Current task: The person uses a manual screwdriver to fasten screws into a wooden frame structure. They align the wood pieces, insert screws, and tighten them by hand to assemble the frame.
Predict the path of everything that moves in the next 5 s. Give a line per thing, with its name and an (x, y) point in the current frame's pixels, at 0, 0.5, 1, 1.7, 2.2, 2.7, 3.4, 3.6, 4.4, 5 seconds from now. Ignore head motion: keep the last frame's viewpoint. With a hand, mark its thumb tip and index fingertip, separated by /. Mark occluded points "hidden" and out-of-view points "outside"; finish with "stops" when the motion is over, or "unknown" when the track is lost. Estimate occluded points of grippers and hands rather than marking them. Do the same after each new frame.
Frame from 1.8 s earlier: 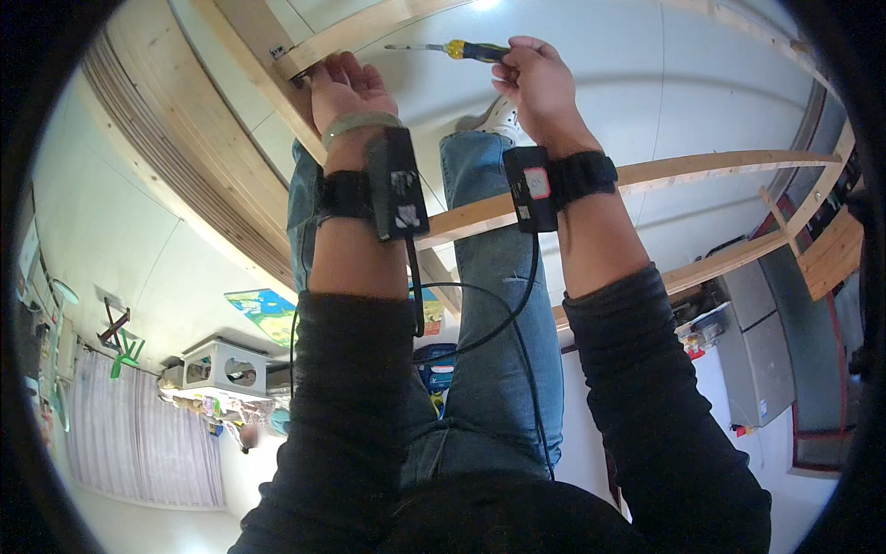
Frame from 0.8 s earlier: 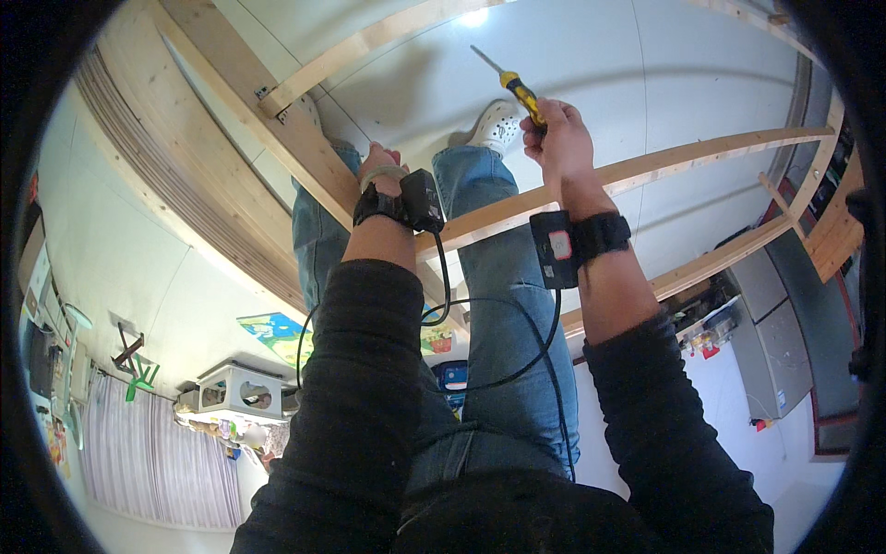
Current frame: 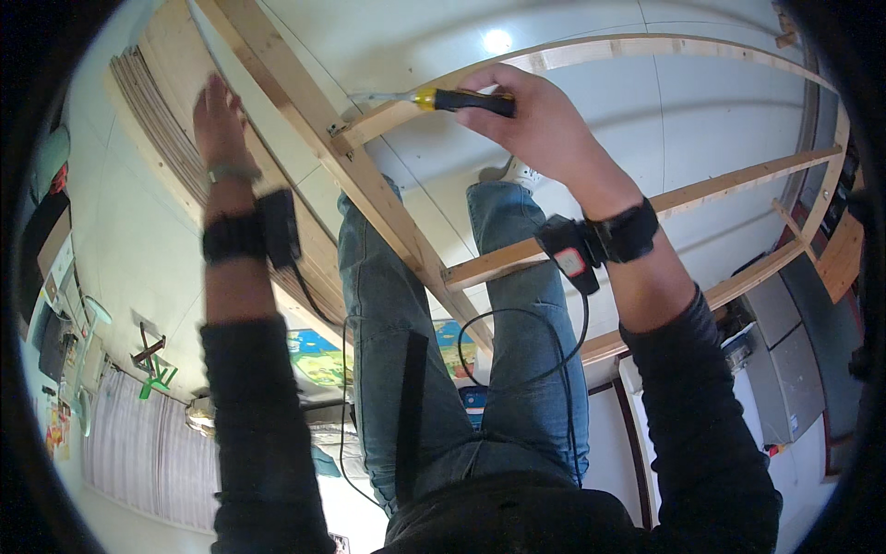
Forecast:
yellow and black screwdriver: (432, 98) (388, 113) (394, 116) (372, 96) (377, 101) (352, 101) (362, 97) (386, 112) (353, 86) (386, 71)
left hand: (212, 79)/(221, 80) (242, 5)/(214, 31) (251, 3)/(217, 32) (247, 2)/(214, 31) (252, 2)/(220, 31) (250, 4)/(220, 30) (247, 6)/(218, 30) (247, 9)/(215, 32) (334, 73)/(338, 40) (382, 87)/(397, 60)
right hand: (467, 119)/(467, 92) (407, 113)/(422, 104) (412, 114)/(431, 105) (387, 89)/(395, 99) (381, 58)/(396, 79) (385, 97)/(366, 88) (386, 92)/(366, 77) (404, 57)/(418, 97) (355, 66)/(351, 32) (401, 55)/(413, 47)

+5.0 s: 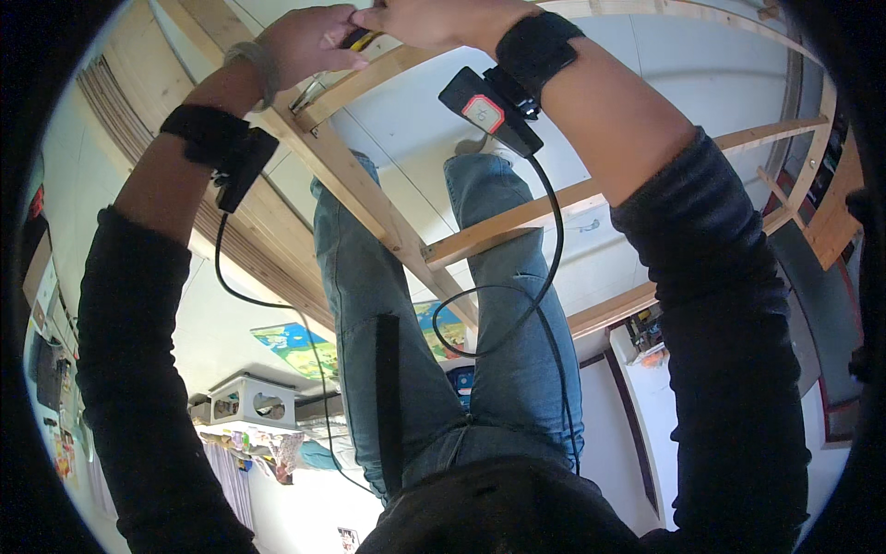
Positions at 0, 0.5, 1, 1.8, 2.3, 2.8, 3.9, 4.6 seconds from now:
yellow and black screwdriver: (352, 43) (359, 48) (358, 44) (344, 43) (334, 39) (332, 49) (315, 53) (368, 19)
left hand: (347, 59)/(363, 31) (346, 61)/(361, 37) (352, 60)/(374, 35) (350, 66)/(358, 53) (341, 60)/(344, 38) (337, 62)/(346, 36) (316, 86)/(312, 61) (300, 93)/(317, 70)
right hand: (367, 24)/(380, 17) (361, 30)/(393, 28) (373, 27)/(386, 14) (340, 29)/(359, 18) (341, 5)/(348, 15) (350, 15)/(349, 1) (323, 6)/outside outside

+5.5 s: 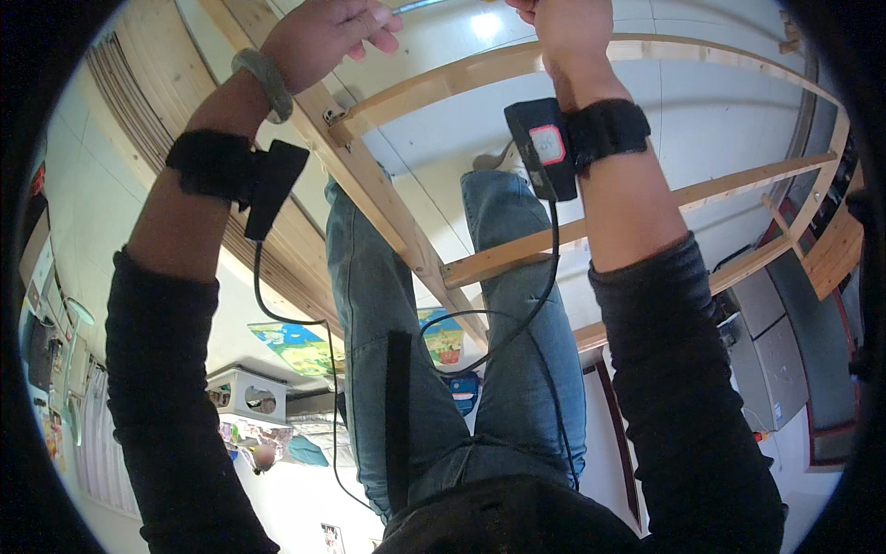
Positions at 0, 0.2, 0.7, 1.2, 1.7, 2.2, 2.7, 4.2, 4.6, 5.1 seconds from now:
yellow and black screwdriver: (440, 1) (480, 1) (564, 132) (576, 165) (521, 104) (398, 60) (385, 67) (397, 75) (399, 72) (395, 78)
left hand: (370, 21)/(374, 27) (357, 17)/(351, 29) (428, 147)/(429, 162) (429, 162)/(417, 153) (320, 100)/(319, 83) (247, 0)/(206, 21) (256, 6)/(210, 19) (245, 1)/(206, 21) (248, 2)/(214, 25) (243, 4)/(201, 20)
right hand: outside outside (643, 132)/(637, 129) (630, 169)/(622, 167) (591, 96)/(593, 88) (430, 23)/(455, 17) (407, 38)/(444, 23) (434, 38)/(473, 53) (427, 37)/(478, 52) (425, 60)/(448, 55)

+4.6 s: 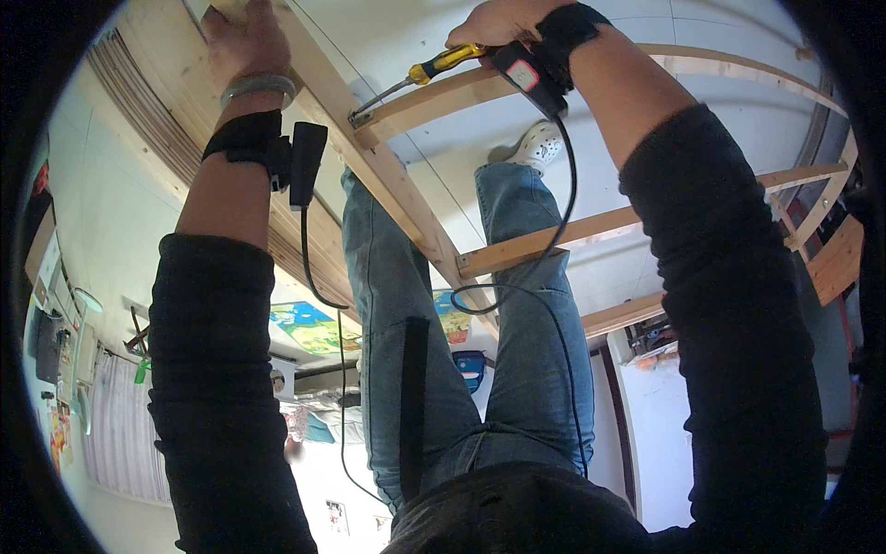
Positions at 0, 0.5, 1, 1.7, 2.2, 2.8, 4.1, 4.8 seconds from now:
yellow and black screwdriver: (422, 72) (418, 78) (412, 70) (414, 56) (412, 57) (406, 64) (409, 53) (410, 52)
left hand: outside/(225, 20) outside/(212, 16) outside (423, 68)/(411, 53) (414, 72)/(408, 58) (411, 73)/(416, 54) (407, 66)/(406, 55) (405, 67)/(413, 54)
right hand: (451, 38)/(502, 55) (449, 61)/(471, 55) (454, 61)/(455, 42) (467, 41)/(470, 43) (444, 48)/(465, 42) (439, 41)/(450, 35) (436, 30)/(459, 29) (434, 36)/(433, 23)

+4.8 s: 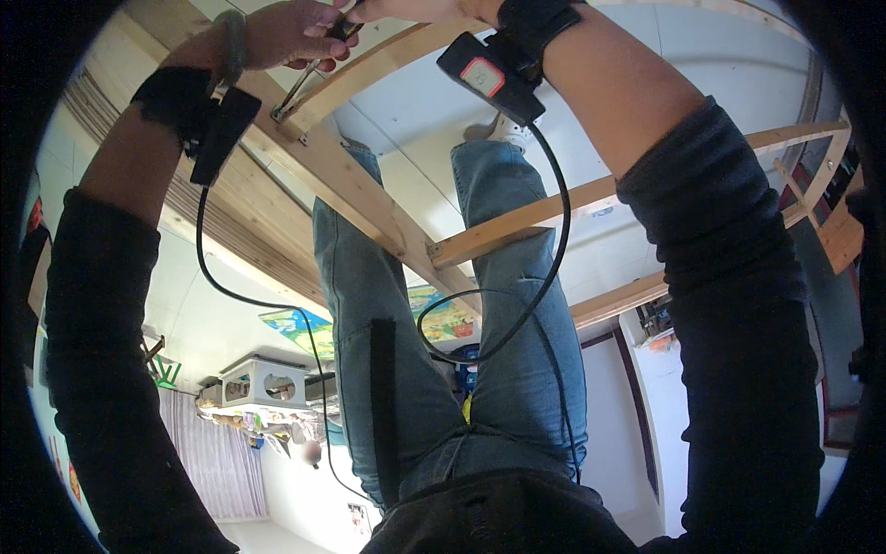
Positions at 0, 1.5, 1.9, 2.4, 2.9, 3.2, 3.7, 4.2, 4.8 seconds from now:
yellow and black screwdriver: (335, 35) (349, 8) (325, 12) outside (594, 73) (577, 151) (525, 70) (320, 7) (285, 41)
left hand: (334, 51)/(348, 38) (300, 71)/(323, 42) (271, 106)/(280, 99) (277, 103)/(285, 92) (336, 37)/(315, 41) (371, 162)/(365, 147) (230, 110)/(215, 110) (213, 58)/(206, 63) (206, 72)/(215, 58)
right hand: (347, 12)/(353, 0) outside outside outside (641, 113)/(648, 109) (636, 176)/(630, 175) (607, 104)/(578, 81) outside (234, 5)/outside

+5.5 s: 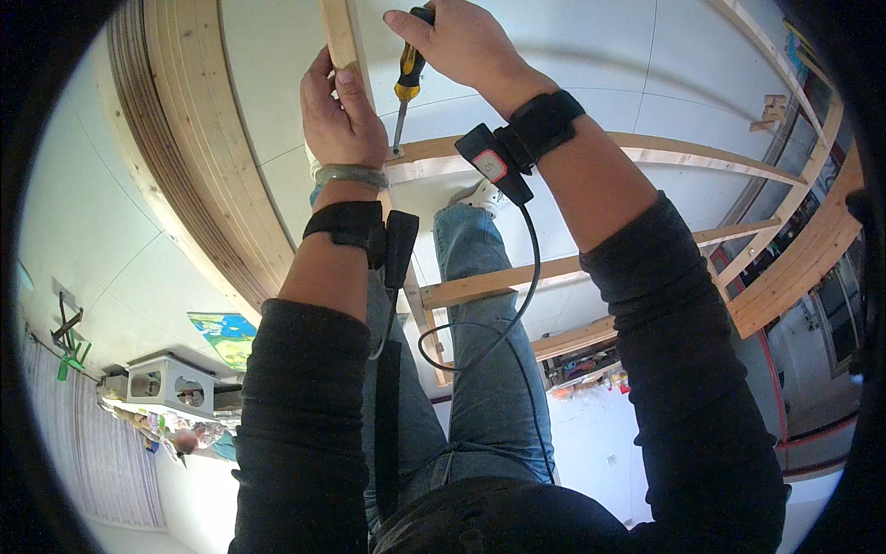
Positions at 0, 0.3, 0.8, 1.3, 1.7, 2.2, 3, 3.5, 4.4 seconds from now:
yellow and black screwdriver: (408, 83) (408, 83) (409, 85) (411, 203) (511, 180) (494, 184) (563, 232) (636, 294) (566, 244)
long wooden slat: (630, 147) (630, 147) (630, 147) (610, 155) (630, 146) (615, 132) (708, 173) (781, 253) (659, 210)
left hand: (346, 67)/(332, 51) (347, 69)/(333, 52) (348, 68)/(331, 52) (350, 70)/(332, 52) (348, 71)/(329, 55) (296, 79)/(291, 73) (250, 75)/(243, 69) (327, 137)/(328, 120) (386, 253)/(388, 235)
right hand: (390, 17)/(433, 42) (391, 17)/(432, 39) (393, 21)/(434, 43) (400, 182)/(417, 173) (511, 148)/(530, 159) (499, 152)/(500, 169) (550, 147)/(541, 148) (686, 257)/(661, 252) (615, 201)/(602, 207)

